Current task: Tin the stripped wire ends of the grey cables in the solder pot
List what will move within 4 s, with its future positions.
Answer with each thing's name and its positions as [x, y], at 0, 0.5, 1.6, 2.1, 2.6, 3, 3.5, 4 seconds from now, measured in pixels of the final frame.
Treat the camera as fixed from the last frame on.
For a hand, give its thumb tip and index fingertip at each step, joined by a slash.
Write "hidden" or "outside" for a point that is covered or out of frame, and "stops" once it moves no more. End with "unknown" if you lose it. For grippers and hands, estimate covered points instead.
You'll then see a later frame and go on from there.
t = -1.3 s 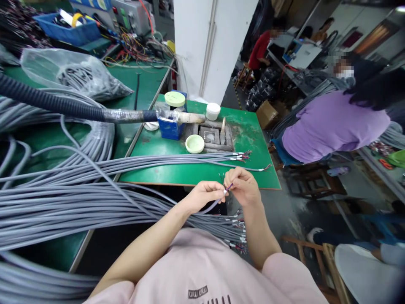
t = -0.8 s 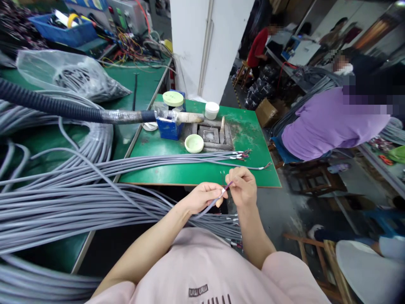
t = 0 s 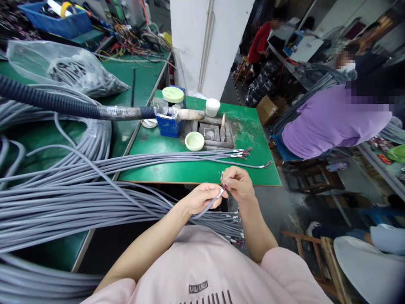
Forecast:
grey cable with stripped wire ends: [208, 207] [209, 202] [208, 191] [225, 168] [202, 157] [195, 154] [184, 155] [185, 156]
left hand: [220, 190]/[227, 197] [220, 185]/[221, 189] [212, 169]/[214, 170] [232, 222]/[239, 221] [207, 176]/[208, 176] stops
right hand: [225, 181]/[228, 182] [241, 160]/[243, 170] [223, 183]/[214, 177] [232, 149]/[229, 141] [198, 132]/[194, 132] [197, 128]/[195, 130] [191, 128]/[193, 135] [191, 130]/[190, 133]

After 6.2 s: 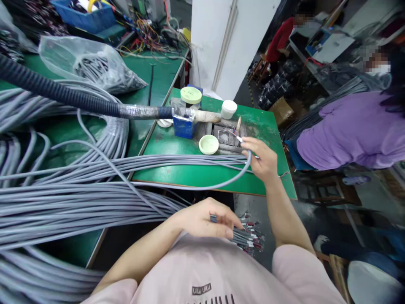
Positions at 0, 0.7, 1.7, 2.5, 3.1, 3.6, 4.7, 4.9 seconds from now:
grey cable with stripped wire ends: [240, 175] [232, 227] [227, 222] [227, 215] [227, 205] [237, 168] [227, 158] [227, 158]
left hand: [232, 233]/[241, 227] [233, 190]/[232, 195] [236, 190]/[229, 203] [234, 186]/[229, 187] [234, 182]/[229, 184] [216, 170]/[217, 173] [210, 167]/[211, 169] [210, 167]/[211, 169]
right hand: [245, 152]/[240, 146] [232, 213]/[231, 212] [228, 205]/[226, 205] [232, 192]/[233, 191] [234, 178]/[234, 182] [237, 140]/[242, 143] [229, 134]/[230, 137] [229, 134]/[230, 137]

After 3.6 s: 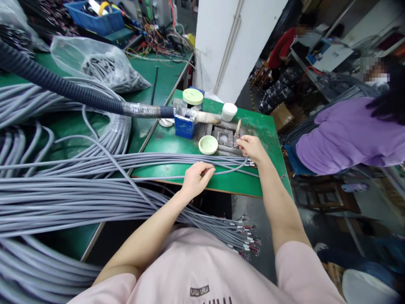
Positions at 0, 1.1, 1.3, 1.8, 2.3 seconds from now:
grey cable with stripped wire ends: [235, 169] [226, 159] [226, 159] [232, 162] [245, 177]
right hand: [236, 141]/[240, 144] [228, 136]/[230, 139] [228, 136]/[230, 138] [230, 132]/[233, 138] [253, 152]/[251, 159]

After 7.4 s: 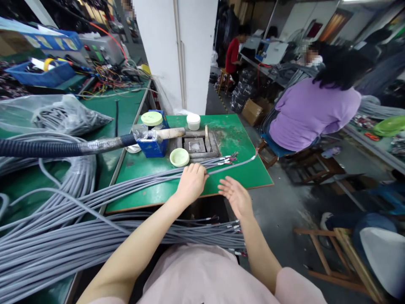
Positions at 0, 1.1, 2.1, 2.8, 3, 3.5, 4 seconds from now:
grey cable with stripped wire ends: [235, 165] [168, 208] [164, 211] [159, 207] [164, 211] [199, 216] [186, 212]
left hand: [206, 177]/[204, 177] [211, 200]/[211, 202] [201, 191]/[201, 190] [198, 194]/[196, 196] [204, 195]/[203, 196] [203, 186]/[203, 188] [185, 180]/[187, 182]
right hand: [234, 183]/[228, 178] [213, 205]/[211, 217] [213, 198]/[205, 200] [210, 203]/[204, 204] [203, 203]/[204, 185] [206, 186]/[203, 187] [186, 174]/[188, 180]

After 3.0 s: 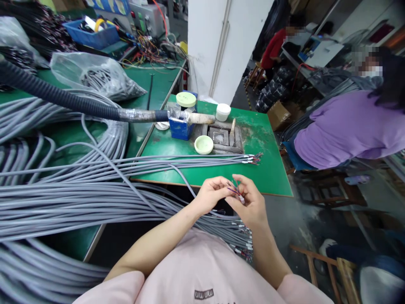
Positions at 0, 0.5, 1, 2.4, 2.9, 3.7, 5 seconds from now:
grey cable with stripped wire ends: [193, 193] [228, 208] [215, 200] [231, 172] stops
left hand: [233, 188]/[228, 189] [233, 180]/[230, 182] [214, 169]/[213, 172] [198, 171]/[200, 171] stops
right hand: [227, 196]/[231, 179] [234, 180]/[230, 180] [216, 163]/[216, 169] [224, 131]/[226, 135] stops

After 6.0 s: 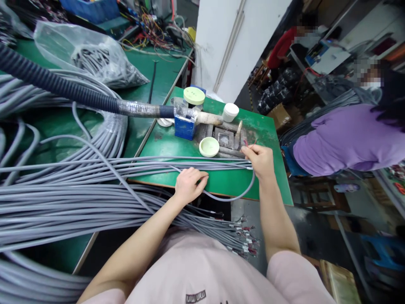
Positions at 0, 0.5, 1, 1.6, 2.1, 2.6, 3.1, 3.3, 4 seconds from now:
grey cable with stripped wire ends: [246, 191] [249, 226] [250, 227] [242, 238] [238, 238] [235, 233] [232, 233] stops
left hand: [208, 177]/[209, 177] [247, 192]/[245, 192] [251, 205]/[255, 207] [251, 222]/[251, 226] [247, 222]/[247, 226] [248, 221]/[244, 222] [246, 219]/[243, 221] [247, 217]/[242, 221] [246, 217]/[239, 218]
right hand: [243, 148]/[243, 156] [248, 190]/[245, 198] [247, 211]/[239, 224] [248, 211]/[243, 204] [247, 202]/[246, 207] [248, 206]/[246, 203] [247, 198]/[242, 207] [250, 191]/[243, 200] [238, 198]/[239, 211]

